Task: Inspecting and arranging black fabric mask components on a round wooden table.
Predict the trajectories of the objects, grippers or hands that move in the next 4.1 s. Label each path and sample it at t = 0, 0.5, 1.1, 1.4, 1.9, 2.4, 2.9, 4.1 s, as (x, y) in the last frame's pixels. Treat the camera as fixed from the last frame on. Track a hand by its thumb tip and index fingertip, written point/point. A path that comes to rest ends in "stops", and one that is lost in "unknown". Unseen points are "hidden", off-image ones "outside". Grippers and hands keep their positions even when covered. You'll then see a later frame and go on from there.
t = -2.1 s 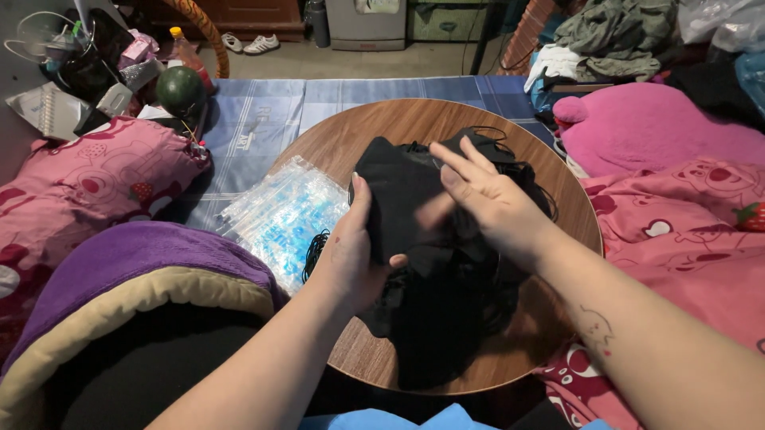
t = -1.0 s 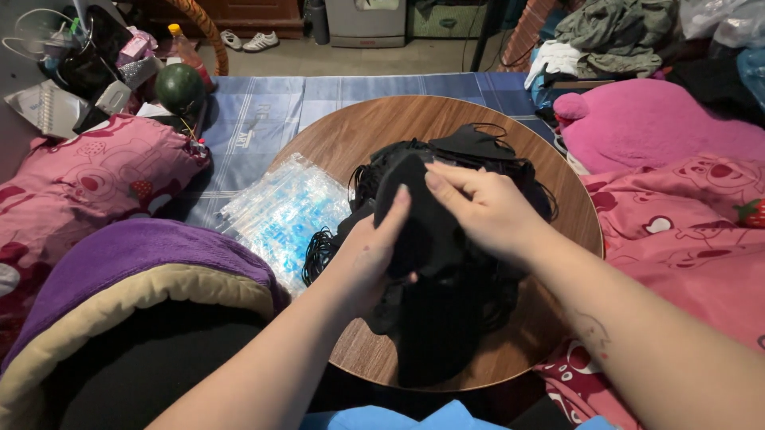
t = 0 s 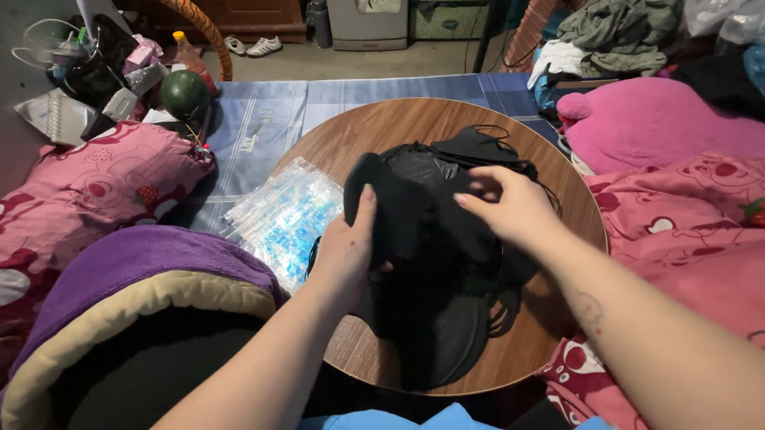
stack of black fabric masks: (385, 209) (387, 209) (399, 217) (397, 217) (374, 203) (389, 214) (418, 227) (417, 229)
black fabric mask: (472, 221) (467, 221) (450, 247) (448, 241) (423, 224) (454, 194) (430, 227) hidden
left hand: (368, 183)/(383, 222) (375, 189)/(387, 225) (396, 194)/(404, 232) (419, 214)/(411, 233) (385, 193)/(391, 210) (373, 177)/(395, 209) (364, 194)/(411, 225) (419, 213)/(427, 235)
right hand: (459, 203)/(472, 176) (466, 209)/(480, 193) (450, 213)/(451, 210) (442, 202)/(449, 190) (440, 213)/(446, 208) (476, 164)/(485, 157) (435, 196)/(443, 182) (432, 216)/(426, 184)

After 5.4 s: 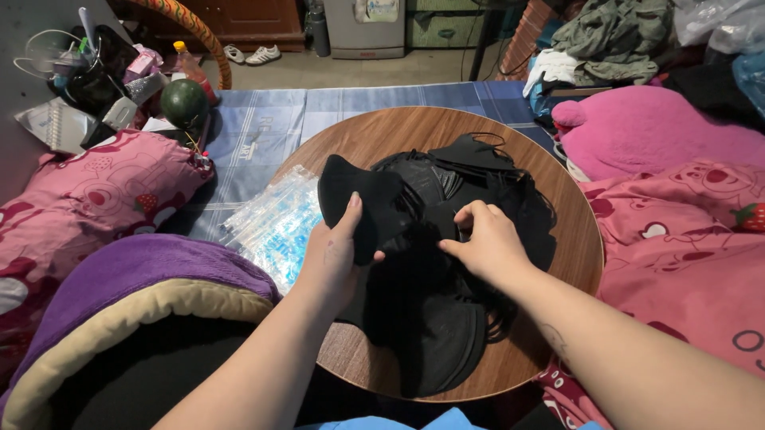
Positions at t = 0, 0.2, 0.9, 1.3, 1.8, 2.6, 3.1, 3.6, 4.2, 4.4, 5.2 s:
stack of black fabric masks: (362, 205) (363, 207) (388, 221) (404, 225) (394, 226) (420, 235) (415, 231) (401, 221) (417, 223) (426, 217) (431, 221)
black fabric mask: (452, 227) (452, 228) (484, 201) (457, 252) (455, 172) (429, 231) hidden hidden hidden hidden hidden
left hand: (360, 190)/(365, 206) (360, 190)/(364, 206) (391, 202)/(391, 227) (427, 229)/(423, 250) (405, 209)/(412, 225) (365, 191)/(417, 220) (413, 215)/(423, 238) (392, 203)/(391, 236) (415, 214)/(412, 250) (315, 208)/(295, 246) (253, 236)/(236, 239)
right hand: (447, 247)/(461, 226) (445, 246)/(458, 236) (483, 167)/(487, 159) (441, 215)/(442, 206) (475, 149)/(484, 156) (423, 211)/(421, 187) (435, 195)/(431, 175) (455, 234)/(447, 206) (422, 214)/(414, 213) (440, 197)/(434, 197) (442, 204)/(439, 206)

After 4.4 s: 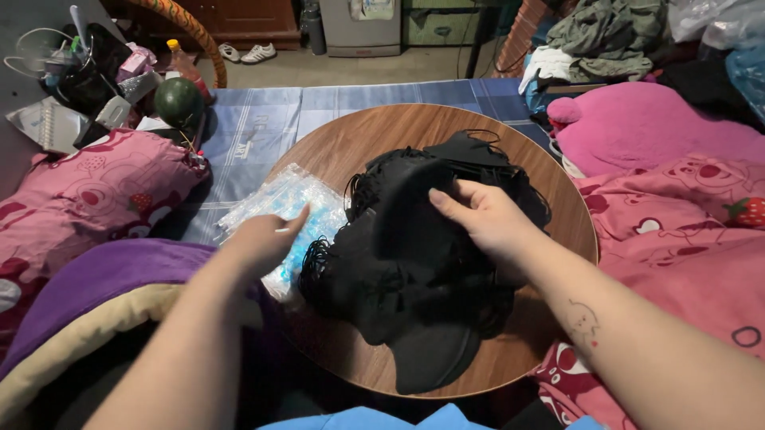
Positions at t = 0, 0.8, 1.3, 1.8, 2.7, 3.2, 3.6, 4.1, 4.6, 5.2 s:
stack of black fabric masks: (416, 215) (421, 219) (420, 223) (421, 226) (423, 230) (421, 232) (423, 229) (431, 219) stops
clear plastic bag with blue print: (287, 221) (287, 228) (287, 228) (287, 228) (277, 217) (265, 203) (259, 192) (328, 190) (362, 185) (361, 187)
left hand: (305, 207)/(286, 246) (244, 235)/(228, 239) (261, 224)/(250, 235) (268, 231)/(257, 240) (247, 221)/(247, 232) (238, 215)/(250, 222) (233, 244)/(218, 238) (313, 182)/(317, 176) (357, 196)/(366, 187) (300, 157)/(340, 163)
right hand: (429, 194)/(423, 195) (431, 201)/(429, 204) (430, 205)/(428, 206) (423, 213)/(424, 216) (422, 217)/(423, 219) (421, 219)/(424, 224) (420, 218)/(425, 227) (444, 183)/(441, 205) (444, 188)/(441, 203) (437, 194)/(439, 200)

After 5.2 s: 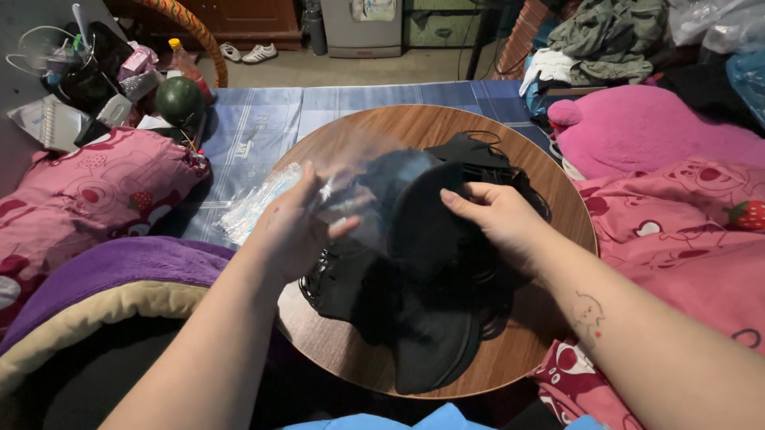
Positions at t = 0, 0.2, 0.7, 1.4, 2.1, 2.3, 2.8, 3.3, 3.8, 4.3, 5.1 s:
stack of black fabric masks: (433, 225) (430, 222) (414, 226) (462, 231) (449, 220) (441, 208) (432, 199) (432, 212) (433, 236) (435, 252) (393, 199)
clear plastic bag with blue print: (365, 185) (317, 139) (367, 175) (391, 171) (417, 184) (426, 188) (447, 191) (454, 203) (449, 232) (450, 245) (398, 181)
left hand: (303, 156)/(343, 162) (298, 137)/(323, 126) (376, 195)/(388, 166) (402, 214)/(419, 175) (444, 244)/(467, 218) (453, 252)/(474, 224) (467, 257)/(492, 224) (500, 302)/(503, 250) (380, 204)/(380, 210) (405, 221)/(400, 235) (355, 193)/(365, 192)
right hand: (439, 194)/(441, 200) (433, 209)/(431, 201) (422, 218)/(416, 209) (460, 198)/(460, 216) (464, 193)/(461, 212) (466, 181)/(462, 199) (462, 187)/(455, 195) (465, 199)/(458, 191) (439, 224)/(442, 208) (428, 237)/(430, 225) (429, 195)/(419, 193)

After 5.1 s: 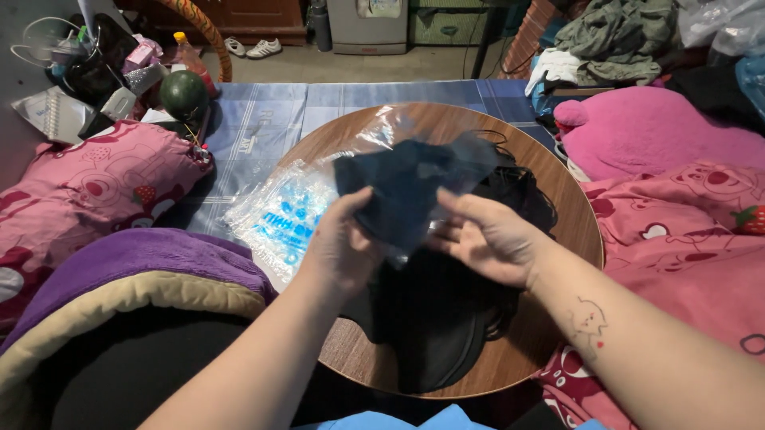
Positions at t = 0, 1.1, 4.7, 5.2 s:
stack of black fabric masks: (400, 197) (421, 219) hidden hidden
clear plastic bag with blue print: (406, 179) (416, 201) hidden hidden
left hand: (363, 191)/(372, 190) (389, 200)/(397, 214) (398, 225)/(406, 240) (401, 225)/(407, 241)
right hand: (437, 194)/(427, 192) (462, 184)/(456, 196) unknown

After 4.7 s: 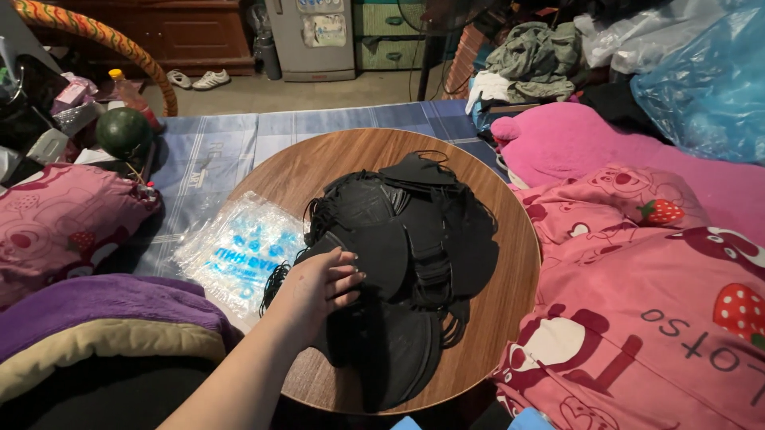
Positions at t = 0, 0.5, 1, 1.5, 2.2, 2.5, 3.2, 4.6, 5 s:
small bunch of black fabric masks: (377, 254) (377, 254) (377, 254) (373, 255) (408, 228) (410, 247) (407, 237) (402, 260) (402, 260)
black fabric mask: hidden hidden hidden hidden hidden hidden hidden (413, 239) (416, 216)
left hand: (342, 245)/(353, 258) (345, 244)/(354, 259) (341, 245)/(353, 255) (338, 251)/(346, 257) (320, 234)/(332, 239) (328, 241)/(338, 246) (334, 249)/(344, 255) (327, 255)/(338, 253) (326, 237)/(339, 247)

